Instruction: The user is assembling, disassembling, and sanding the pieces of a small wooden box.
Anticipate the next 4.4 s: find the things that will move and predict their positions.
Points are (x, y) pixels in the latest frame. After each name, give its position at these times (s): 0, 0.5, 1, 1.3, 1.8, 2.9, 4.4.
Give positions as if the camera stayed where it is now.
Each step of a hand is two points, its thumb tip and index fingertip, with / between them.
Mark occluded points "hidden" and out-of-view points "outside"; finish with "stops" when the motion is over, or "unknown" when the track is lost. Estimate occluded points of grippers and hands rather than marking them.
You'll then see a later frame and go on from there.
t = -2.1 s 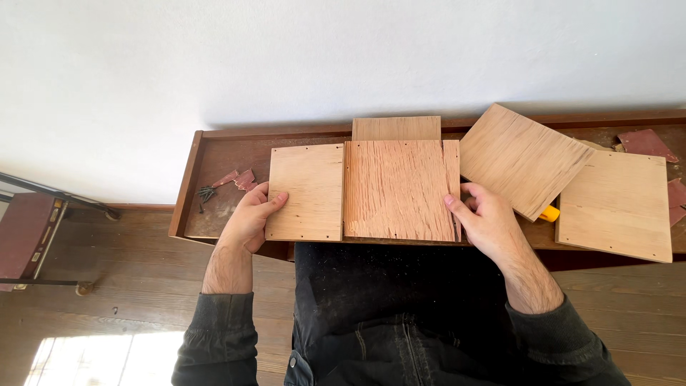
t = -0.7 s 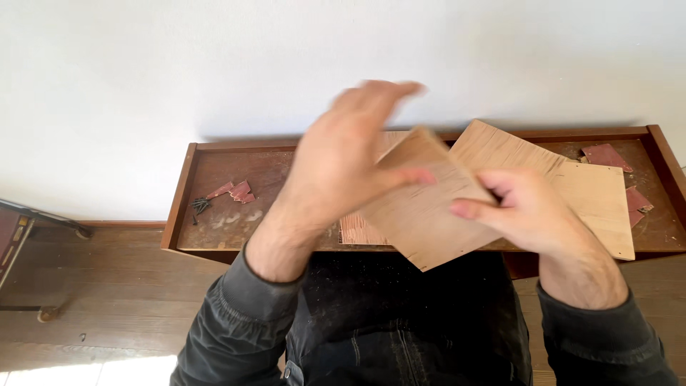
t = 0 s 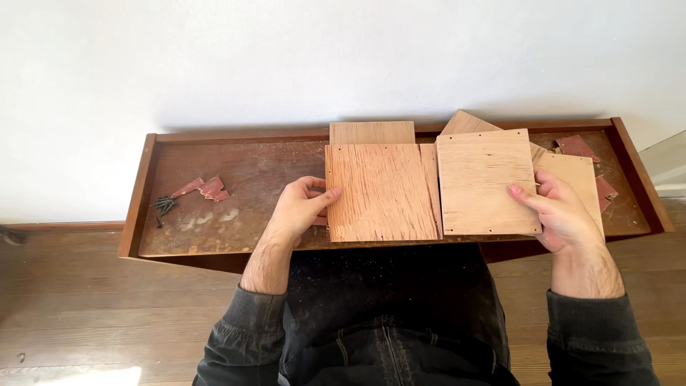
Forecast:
large plywood panel with protruding screws: (384, 192) (379, 192) (377, 192) (375, 192) (373, 192) (372, 194) (368, 194)
right hand: (513, 186)/(507, 170) (518, 197)/(510, 182) (521, 197)/(511, 184) (516, 198)/(509, 185) (517, 199)/(507, 183) (514, 198)/(505, 181) (509, 192)/(516, 171)

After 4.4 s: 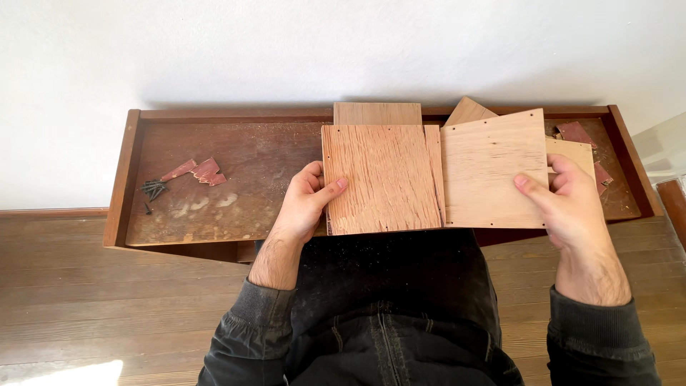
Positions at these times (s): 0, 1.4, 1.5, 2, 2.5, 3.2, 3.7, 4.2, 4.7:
small plywood panel with drilled holes: (495, 172) (465, 159) (468, 160) (485, 156) (506, 167) (498, 174) (472, 184) (463, 195) (464, 193)
large plywood panel with protruding screws: (383, 179) (375, 177) (376, 177) (383, 160) (418, 170) (421, 188) (410, 195) (422, 204) (416, 230)
left hand: (345, 181)/(341, 171) (344, 185)/(336, 174) (346, 187)/(337, 175) (358, 202)/(337, 190) (372, 232)/(358, 231) (373, 249)/(360, 236) (368, 239)/(370, 239) (380, 244)/(383, 246) (379, 279)/(380, 276)
right hand: (519, 178)/(524, 157) (481, 171)/(504, 167) (485, 173)/(505, 167) (489, 189)/(525, 174) (493, 201)/(545, 184) (473, 202)/(518, 176) (446, 200)/(470, 177) (439, 217)/(458, 235) (449, 213)/(461, 200)

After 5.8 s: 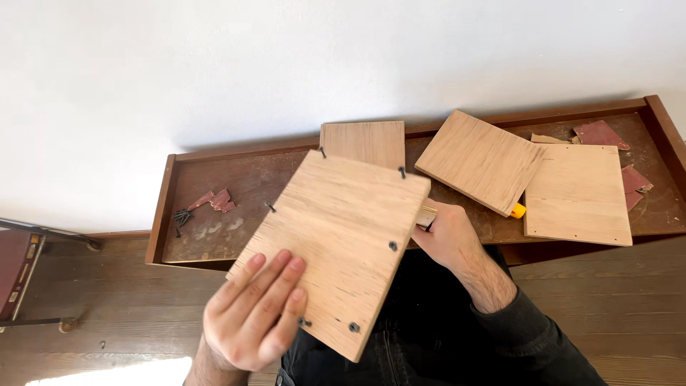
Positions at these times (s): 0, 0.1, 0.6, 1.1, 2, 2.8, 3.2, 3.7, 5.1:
large plywood panel with protruding screws: (332, 247) (340, 251) (347, 251) (353, 258) (353, 255) (352, 256) (355, 258) (355, 259) (347, 256)
left hand: (303, 300)/(300, 298) (311, 304)/(315, 300) (324, 309)/(334, 305) (330, 320)/(340, 313) (337, 312)/(347, 307) (332, 320)/(265, 280) (255, 256)/(252, 221) (331, 192)/(334, 164) (327, 184)/(331, 164)
right hand: (406, 222)/(413, 222) (405, 223)/(408, 217) (405, 207)/(405, 182) (387, 213)/(418, 185) (393, 195)/(402, 171) (403, 193)/(407, 175) (407, 190)/(406, 177) (398, 190)/(400, 180) (398, 200)/(396, 192)

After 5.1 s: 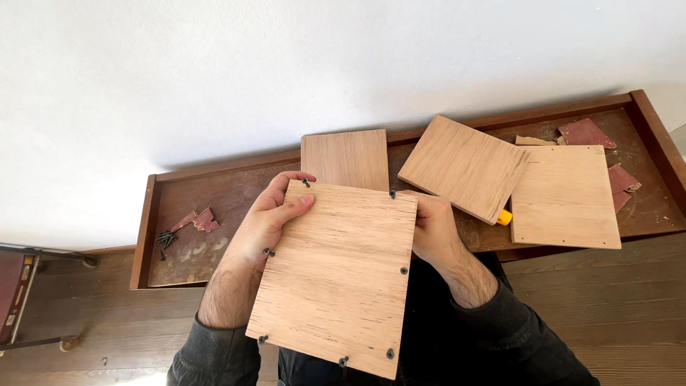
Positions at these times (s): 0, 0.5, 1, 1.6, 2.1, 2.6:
right hand: (386, 212)/(384, 204) (382, 211)/(381, 201) (383, 213)/(380, 197) (386, 211)/(383, 201) (412, 234)/(415, 181) (485, 225)/(512, 223)

